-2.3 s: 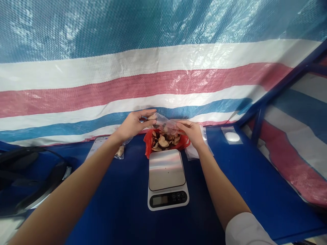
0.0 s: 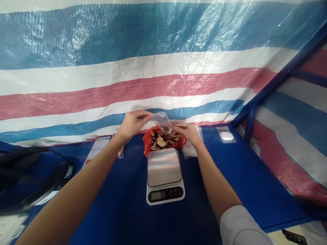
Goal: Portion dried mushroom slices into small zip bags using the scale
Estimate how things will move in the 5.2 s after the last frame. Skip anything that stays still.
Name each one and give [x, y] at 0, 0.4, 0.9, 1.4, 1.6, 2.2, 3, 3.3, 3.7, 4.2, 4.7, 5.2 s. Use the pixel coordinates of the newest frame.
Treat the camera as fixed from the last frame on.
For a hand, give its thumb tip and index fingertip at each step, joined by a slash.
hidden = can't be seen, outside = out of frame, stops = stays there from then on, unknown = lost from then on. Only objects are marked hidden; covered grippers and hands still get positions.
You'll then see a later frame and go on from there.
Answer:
small clear zip bag: [162, 122] [158, 121] [154, 124] [148, 124] [152, 130] [158, 152] [161, 158] [162, 155] [170, 152] [192, 149] [196, 141] [196, 140]
left hand: [155, 116]/[153, 117] [149, 115]/[148, 116] [146, 121]/[144, 122] [134, 125]/[134, 125] [140, 136]/[139, 136] [141, 150]/[144, 149] [145, 153]/[144, 153] [142, 152]/[140, 153] [169, 154]/[167, 155] [191, 145]/[189, 146] [199, 157]/[201, 156] [200, 157]/[200, 152]
right hand: [174, 128]/[172, 127] [169, 128]/[166, 129] [165, 130]/[164, 129] [165, 126]/[166, 121] [165, 133]/[166, 129] [170, 149]/[170, 145] [172, 153]/[173, 149] [176, 151]/[175, 146] [178, 149]/[176, 143] [197, 135]/[195, 130] [198, 129]/[197, 128] [201, 127]/[197, 124]

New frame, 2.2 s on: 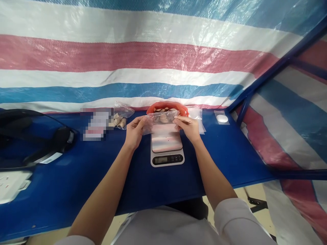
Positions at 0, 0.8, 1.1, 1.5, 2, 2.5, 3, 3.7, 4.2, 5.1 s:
small clear zip bag: [161, 122] [164, 129] [165, 126] [176, 121] [194, 122] [197, 118] [197, 117] [195, 118] stops
left hand: [147, 118]/[148, 120] [150, 122]/[147, 124] [147, 120]/[144, 123] [175, 121]/[171, 124] [193, 117]/[190, 120] [197, 132]/[198, 132] [197, 133]/[197, 129] [195, 132]/[194, 128] [195, 132]/[192, 130] [143, 134]/[143, 127]
right hand: [174, 120]/[173, 118] [176, 124]/[174, 122] [180, 122]/[178, 120] [183, 118]/[180, 115] [199, 109]/[196, 107] [198, 108]/[196, 108] [201, 106]/[198, 104] [187, 117]/[183, 112] [191, 113]/[187, 110] [185, 136]/[181, 128]

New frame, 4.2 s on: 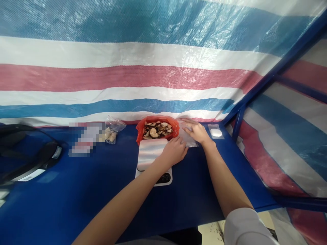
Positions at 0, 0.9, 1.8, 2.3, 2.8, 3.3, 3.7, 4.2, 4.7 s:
small clear zip bag: [111, 132] [111, 132] [111, 132] [111, 132] [115, 132] [113, 131] [127, 133] [145, 148] [146, 151]
left hand: [187, 148]/[185, 145] [133, 150]/[134, 141] [130, 146]/[132, 139] [117, 136]/[120, 129] [118, 137]/[121, 130] [118, 134]/[118, 128] [126, 136]/[125, 128] [139, 149]/[142, 139] [139, 150]/[145, 141]
right hand: [183, 128]/[179, 124] [177, 152]/[173, 143] [177, 151]/[172, 142] [176, 149]/[171, 143] [176, 150]/[172, 143] [177, 149]/[172, 143] [168, 145]/[162, 140] [155, 136]/[152, 127] [154, 137]/[150, 130]

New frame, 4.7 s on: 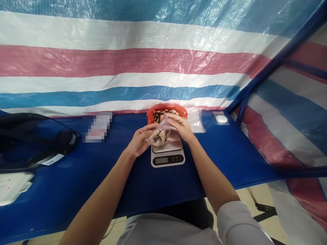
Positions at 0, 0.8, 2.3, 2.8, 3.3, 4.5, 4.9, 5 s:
small clear zip bag: [160, 133] [153, 128] [154, 124] stops
left hand: [154, 132]/[158, 125] [151, 123]/[153, 121] [160, 117]/[158, 121] [153, 118]/[151, 121] [158, 117]/[153, 123] [161, 125]/[159, 114] [162, 124]/[162, 112] [162, 124]/[162, 112]
right hand: [168, 119]/[162, 114] [159, 119]/[159, 118] [159, 117]/[159, 121] [163, 115]/[163, 119] [160, 120]/[159, 123] [166, 114]/[164, 115] [156, 119]/[156, 121] [154, 121]/[156, 124]

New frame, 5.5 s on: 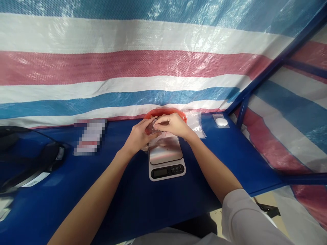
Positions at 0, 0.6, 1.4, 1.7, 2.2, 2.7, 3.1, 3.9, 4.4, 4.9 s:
small clear zip bag: [154, 132] [149, 129] [153, 112] [157, 109] [159, 107] [157, 108] [157, 106] [157, 107] [159, 103] [157, 105]
left hand: [162, 133]/[158, 120] [151, 139]/[148, 131] [154, 117]/[150, 108] [157, 108]/[152, 104] [155, 99]/[153, 100] [153, 98]/[149, 100] [154, 95]/[151, 98] [154, 99]/[149, 102] [156, 95]/[154, 97] [154, 97]/[151, 100]
right hand: [156, 127]/[154, 129] [161, 122]/[160, 122] [168, 104]/[166, 103] [172, 104]/[171, 104] [170, 108]/[168, 108] [168, 111]/[166, 110] [169, 110]/[167, 110] [171, 107]/[170, 112] [172, 107]/[169, 108] [169, 110]/[167, 112]

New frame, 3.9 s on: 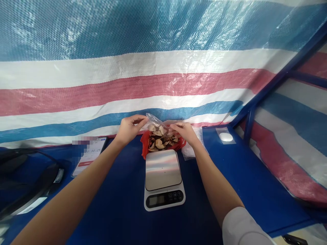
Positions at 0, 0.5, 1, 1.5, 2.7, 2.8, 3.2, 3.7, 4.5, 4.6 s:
left hand: [151, 120]/[148, 121] [153, 116]/[152, 117] [150, 119]/[149, 120] [145, 116]/[144, 117] [151, 115]/[149, 117] [152, 116]/[150, 118] [153, 117]/[152, 120] [153, 119]/[152, 121] [155, 119]/[155, 122] [155, 119]/[155, 122]
right hand: [170, 125]/[169, 129] [170, 126]/[169, 125] [168, 128]/[166, 129] [168, 126]/[166, 126] [172, 125]/[171, 127] [171, 127]/[170, 129] [170, 129]/[167, 130] [168, 129]/[168, 128] [164, 131]/[164, 126] [165, 129]/[165, 126]

